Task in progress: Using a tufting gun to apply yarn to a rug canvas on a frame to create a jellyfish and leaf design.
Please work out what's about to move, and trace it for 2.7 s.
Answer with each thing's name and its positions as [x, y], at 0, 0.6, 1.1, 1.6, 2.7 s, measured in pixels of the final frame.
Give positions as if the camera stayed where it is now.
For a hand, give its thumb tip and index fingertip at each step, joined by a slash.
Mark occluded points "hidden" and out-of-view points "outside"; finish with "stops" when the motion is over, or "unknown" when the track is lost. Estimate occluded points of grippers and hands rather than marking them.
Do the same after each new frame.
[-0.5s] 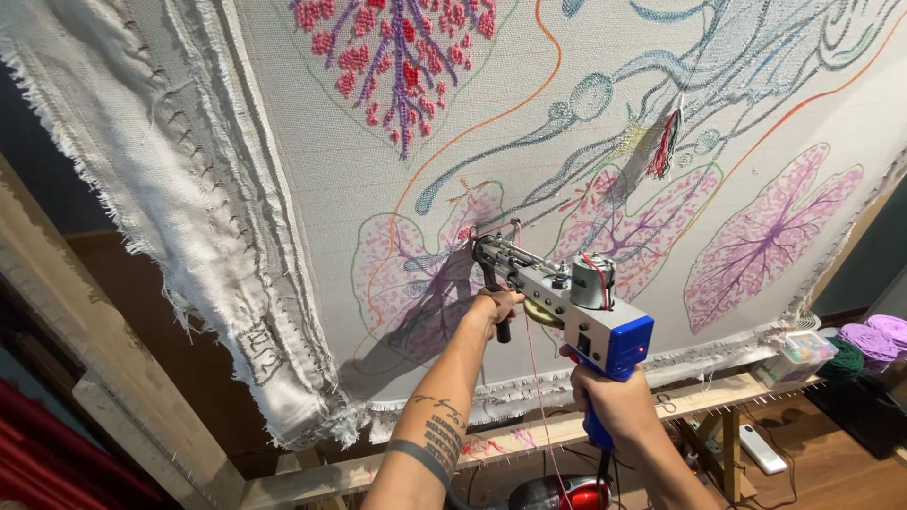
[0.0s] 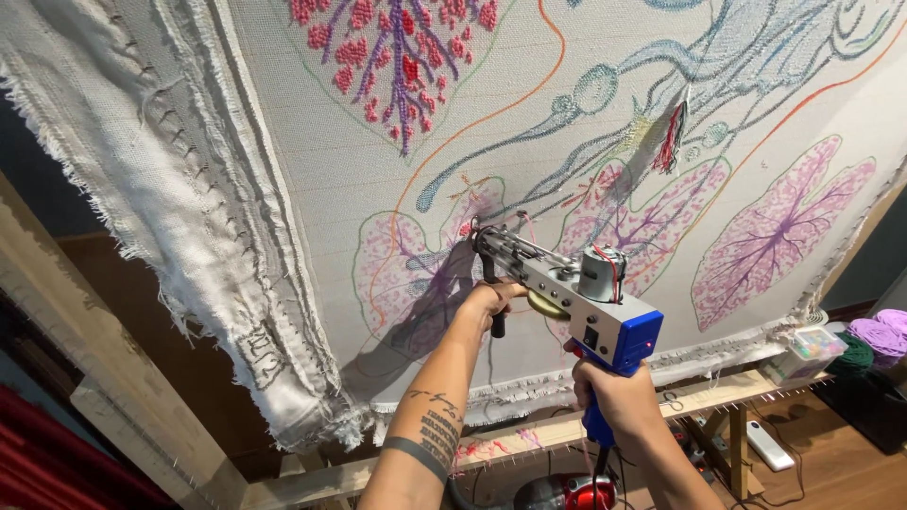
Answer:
blue and silver tufting gun: [581, 295] [654, 314] [659, 324] [641, 320] [601, 306]
left hand: [526, 291]/[517, 293] [572, 314]/[577, 316] [578, 323]/[581, 326] [571, 329]/[571, 329] [544, 310]/[543, 312]
right hand: [582, 374]/[570, 352] [686, 407]/[658, 366] [695, 419]/[668, 381] [671, 421]/[643, 383] [612, 398]/[599, 361]

